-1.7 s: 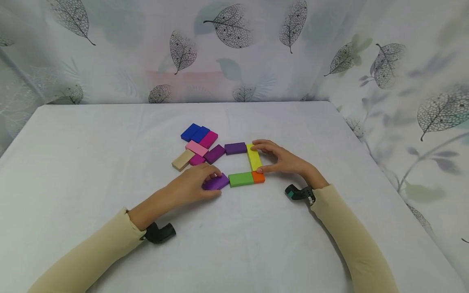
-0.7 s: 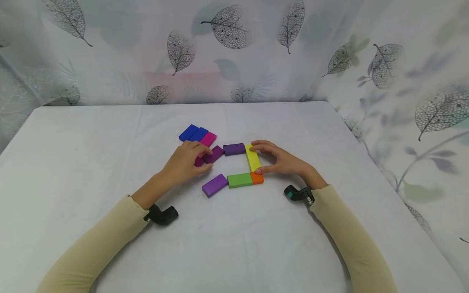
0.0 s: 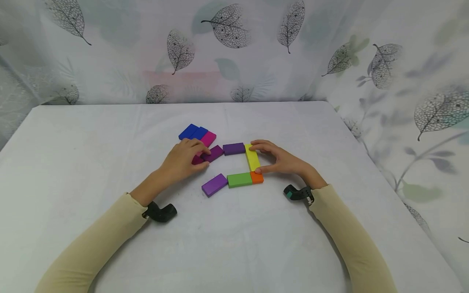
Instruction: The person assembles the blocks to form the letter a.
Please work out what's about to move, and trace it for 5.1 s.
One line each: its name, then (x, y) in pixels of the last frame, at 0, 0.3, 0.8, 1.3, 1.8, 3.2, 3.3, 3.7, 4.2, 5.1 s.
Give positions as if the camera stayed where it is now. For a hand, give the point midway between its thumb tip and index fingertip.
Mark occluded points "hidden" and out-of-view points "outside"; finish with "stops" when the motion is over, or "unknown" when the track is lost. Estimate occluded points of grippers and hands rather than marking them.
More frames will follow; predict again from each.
plain wooden block: (181, 159) (181, 159) (181, 159) (181, 159) (181, 159) (181, 162) (181, 162) (180, 163) (179, 164) (173, 175)
left hand: (210, 159) (211, 158) (218, 172) (221, 187) (220, 186) (187, 166) (185, 166) (180, 170) (180, 164) (174, 175)

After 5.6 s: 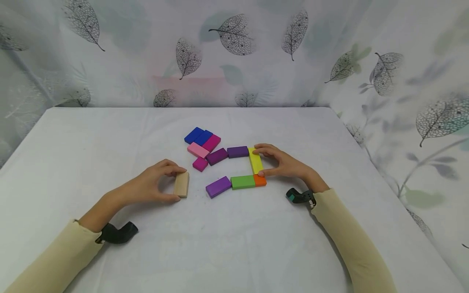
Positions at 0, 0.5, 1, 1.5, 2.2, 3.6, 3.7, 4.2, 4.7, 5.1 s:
plain wooden block: (182, 185) (189, 194) (197, 205) (204, 212) (207, 213) stops
left hand: (185, 186) (193, 197) (201, 207) (207, 215) (211, 215) (195, 163) (195, 162) (199, 157) stops

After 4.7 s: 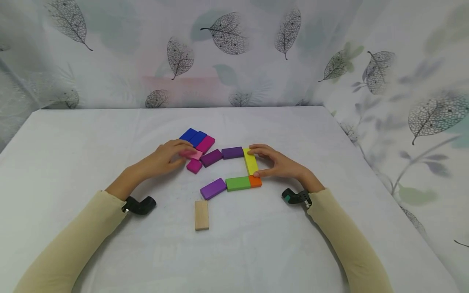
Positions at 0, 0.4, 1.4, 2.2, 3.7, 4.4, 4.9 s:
light pink block: (192, 154) (190, 154) (189, 158) (203, 168) (228, 210) (224, 223) (225, 228)
left hand: (191, 156) (192, 156) (192, 158) (208, 170) (230, 212) (227, 225) (225, 229)

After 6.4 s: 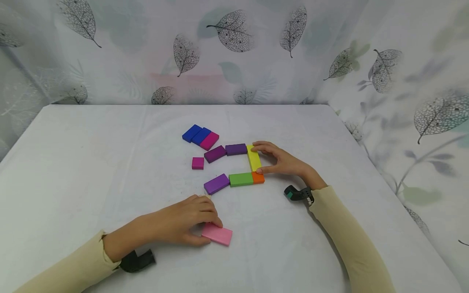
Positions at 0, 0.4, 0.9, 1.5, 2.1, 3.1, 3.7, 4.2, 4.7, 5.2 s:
left hand: (217, 235) (218, 234) (219, 233) (218, 210) (210, 171) (197, 136) (196, 133) (195, 136) (194, 138) (189, 141)

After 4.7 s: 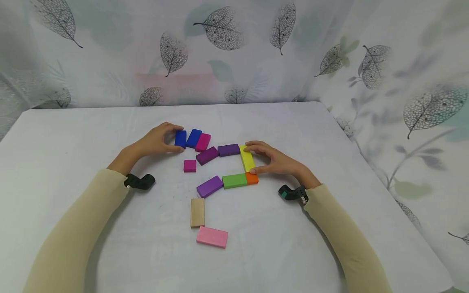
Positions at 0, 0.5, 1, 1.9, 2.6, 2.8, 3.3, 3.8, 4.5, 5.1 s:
blue block: (180, 139) (176, 142) (177, 144) (187, 148) (205, 154) (213, 161) (225, 174) (235, 192) (236, 207) (240, 208)
left hand: (184, 140) (180, 143) (181, 144) (191, 147) (211, 156) (218, 162) (232, 176) (241, 194) (239, 211) (239, 210)

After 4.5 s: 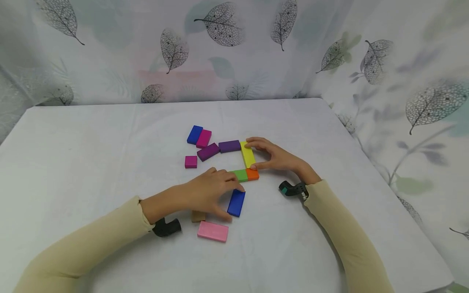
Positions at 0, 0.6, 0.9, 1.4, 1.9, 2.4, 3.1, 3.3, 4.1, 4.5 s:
blue block: (236, 203) (240, 203) (245, 202) (249, 200) (249, 200) (256, 196) (261, 192) stops
left hand: (240, 207) (240, 206) (245, 205) (249, 204) (247, 205) (250, 204) (251, 206) (253, 204) (253, 202) (246, 196)

